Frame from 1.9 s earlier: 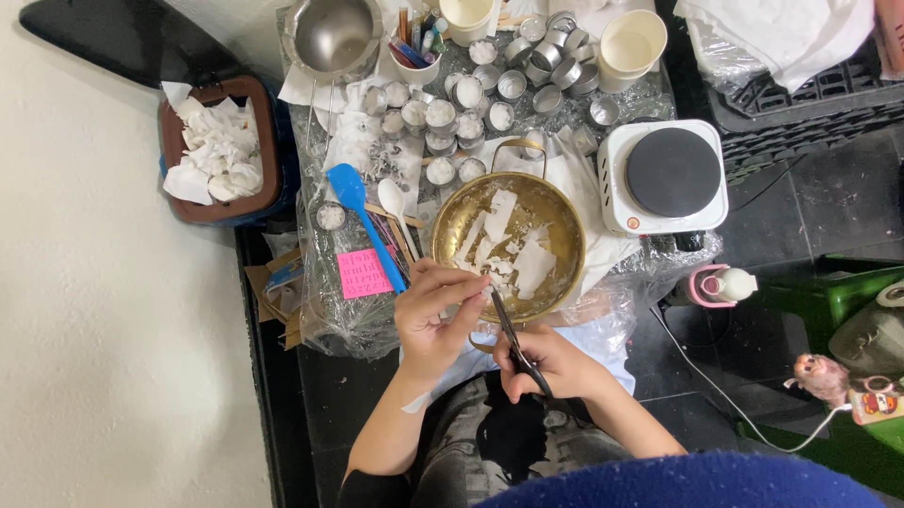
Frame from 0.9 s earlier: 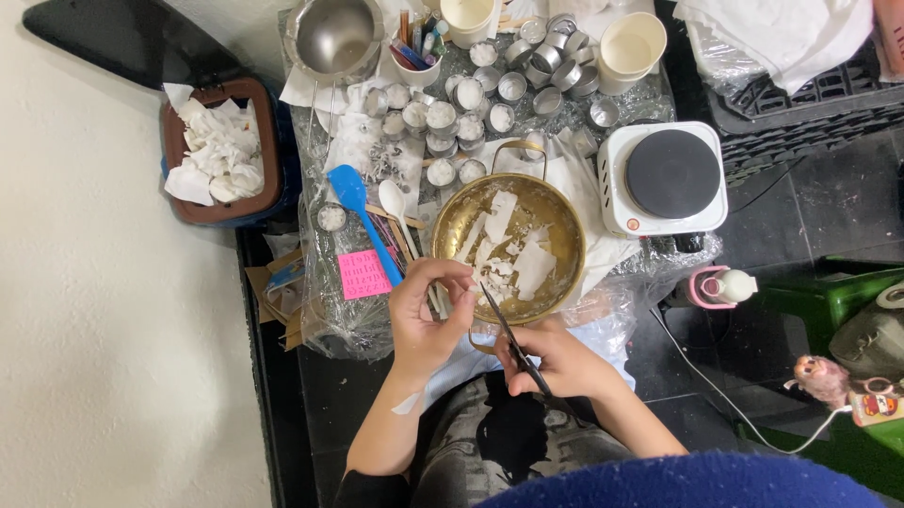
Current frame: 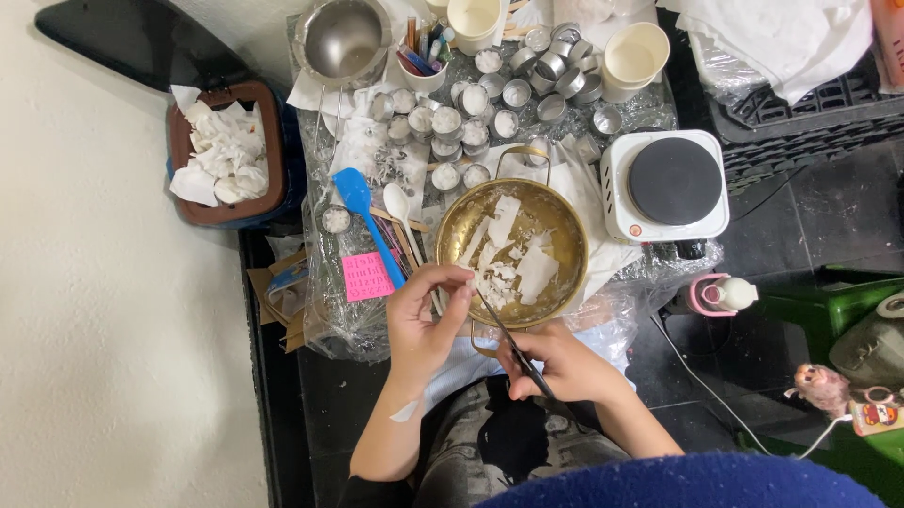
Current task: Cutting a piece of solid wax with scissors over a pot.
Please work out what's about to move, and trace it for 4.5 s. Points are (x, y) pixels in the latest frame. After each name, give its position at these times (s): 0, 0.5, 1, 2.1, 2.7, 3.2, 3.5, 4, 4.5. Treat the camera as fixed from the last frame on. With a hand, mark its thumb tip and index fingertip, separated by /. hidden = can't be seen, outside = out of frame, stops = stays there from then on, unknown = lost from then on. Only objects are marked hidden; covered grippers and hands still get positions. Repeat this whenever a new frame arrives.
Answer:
small white wax piece: (472, 284) (477, 292) (478, 292) (490, 300) (498, 299) stops
left hand: (466, 290)/(465, 274) (472, 296)/(477, 286) (471, 297)/(474, 289) (485, 305)/(489, 292) (491, 304)/(487, 295) stops
right hand: (510, 398)/(515, 370) (516, 398)/(521, 373) (511, 393)/(523, 368) (512, 400)/(505, 369) (504, 388)/(497, 349) (510, 388)/(498, 357) (516, 388)/(501, 361) (520, 386)/(510, 363) (514, 384)/(515, 361)

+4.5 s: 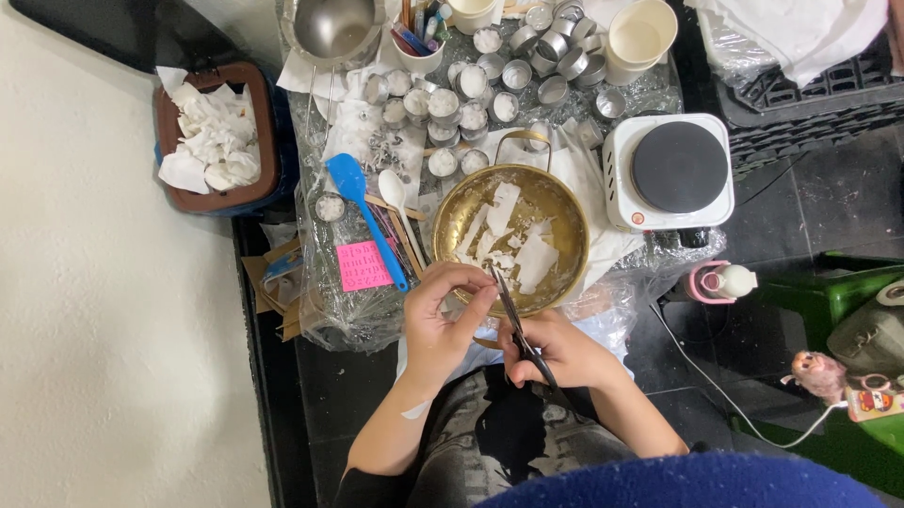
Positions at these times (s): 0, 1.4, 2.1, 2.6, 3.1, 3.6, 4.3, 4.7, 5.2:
black-handled scissors: (518, 332) (520, 335) (516, 330) (519, 333) (522, 335) (531, 321) (548, 301) (547, 301) (561, 289)
right hand: (515, 379)/(515, 354) (519, 379)/(529, 360) (518, 376)/(514, 355) (522, 378)/(524, 359) (517, 377)/(530, 357) (540, 369)/(524, 353) (537, 340)/(524, 329) (532, 340)/(523, 330) (512, 310)/(512, 299)

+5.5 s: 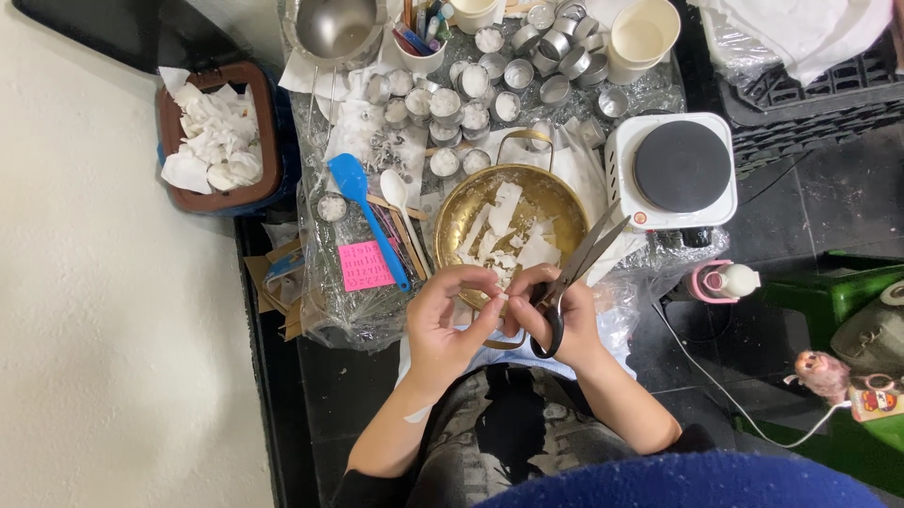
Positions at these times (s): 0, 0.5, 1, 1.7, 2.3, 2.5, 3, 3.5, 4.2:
black-handled scissors: (562, 284) (520, 327) (523, 329) (522, 330) (522, 328) (521, 328) (527, 336) (518, 330) (518, 330)
left hand: (499, 302)/(487, 276) (494, 305)/(468, 258) (492, 305)/(468, 256) (491, 304)/(465, 257) (491, 303)/(470, 251) (488, 301)/(466, 247) (486, 305)/(465, 248) (490, 300)/(470, 252) (493, 291)/(486, 283)
right hand: (512, 300)/(513, 296) (521, 383)/(515, 353) (527, 380)/(524, 355) (517, 376)/(535, 354) (533, 374)/(529, 356) (529, 381)/(528, 355) (525, 379)/(544, 359) (526, 379)/(525, 359) (517, 373)/(516, 353)

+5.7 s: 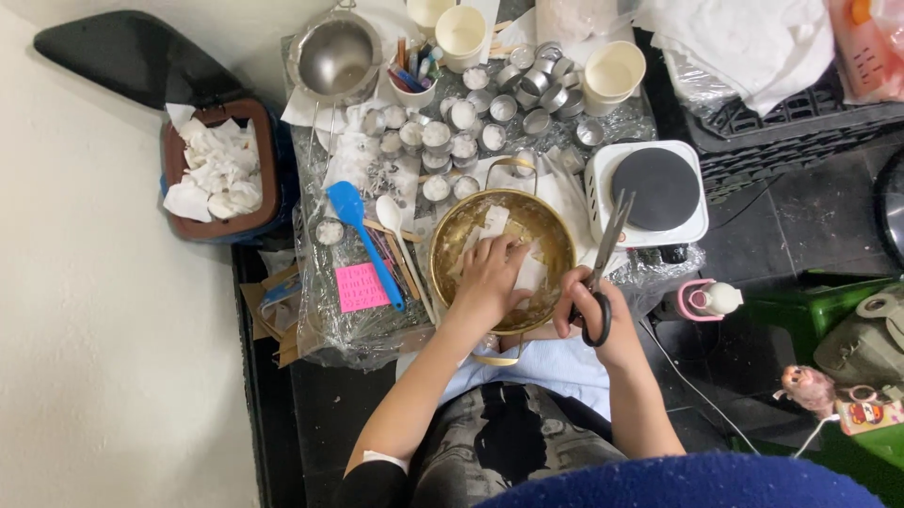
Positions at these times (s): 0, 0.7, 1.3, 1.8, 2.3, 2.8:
black-handled scissors: (597, 274) (562, 247) (582, 248) (594, 252) (597, 256) (583, 253)
broad textured white wax slab: (530, 272) (512, 280) (503, 263) (491, 260) (490, 257) (479, 258)
left hand: (526, 293)/(527, 246) (531, 289)/(524, 264) (497, 272)/(475, 242) (475, 269)/(454, 244) (475, 273)/(453, 255) (481, 283)/(466, 253)
right hand: (575, 283)/(564, 293) (524, 270)/(528, 256) (542, 263)/(544, 253) (546, 267)/(555, 243) (552, 267)/(553, 247) (534, 274)/(546, 241)

